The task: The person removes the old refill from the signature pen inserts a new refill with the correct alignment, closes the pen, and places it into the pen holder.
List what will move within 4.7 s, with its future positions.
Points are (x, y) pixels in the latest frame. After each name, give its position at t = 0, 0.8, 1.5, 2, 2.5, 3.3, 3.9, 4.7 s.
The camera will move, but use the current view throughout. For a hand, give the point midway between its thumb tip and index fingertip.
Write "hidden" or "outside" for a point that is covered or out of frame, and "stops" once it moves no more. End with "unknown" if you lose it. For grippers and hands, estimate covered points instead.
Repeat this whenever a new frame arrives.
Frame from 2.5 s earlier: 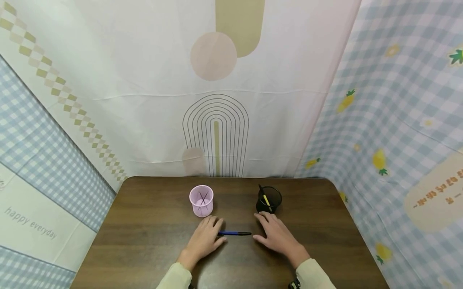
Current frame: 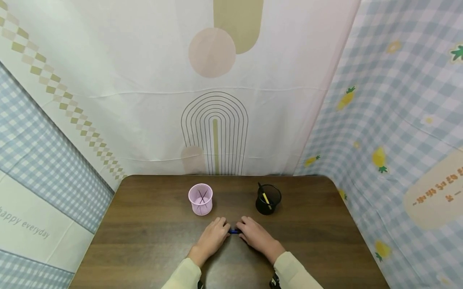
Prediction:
blue and black signature pen: (233, 231) (234, 231) (234, 222) (236, 216) (239, 205) (242, 195) (244, 191) (246, 188)
left hand: (230, 231) (231, 230) (229, 222) (229, 215) (231, 205) (233, 194) (234, 192) (236, 188)
right hand: (239, 232) (240, 231) (241, 223) (242, 217) (244, 206) (248, 195) (251, 193) (257, 189)

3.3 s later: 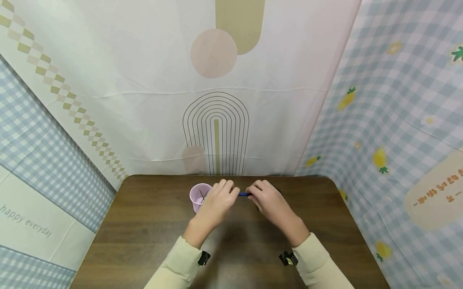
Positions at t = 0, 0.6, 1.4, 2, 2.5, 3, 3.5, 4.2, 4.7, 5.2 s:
left hand: (234, 194) (235, 191) (237, 188) (239, 187) stops
right hand: (249, 195) (252, 192) (257, 189) (258, 191) stops

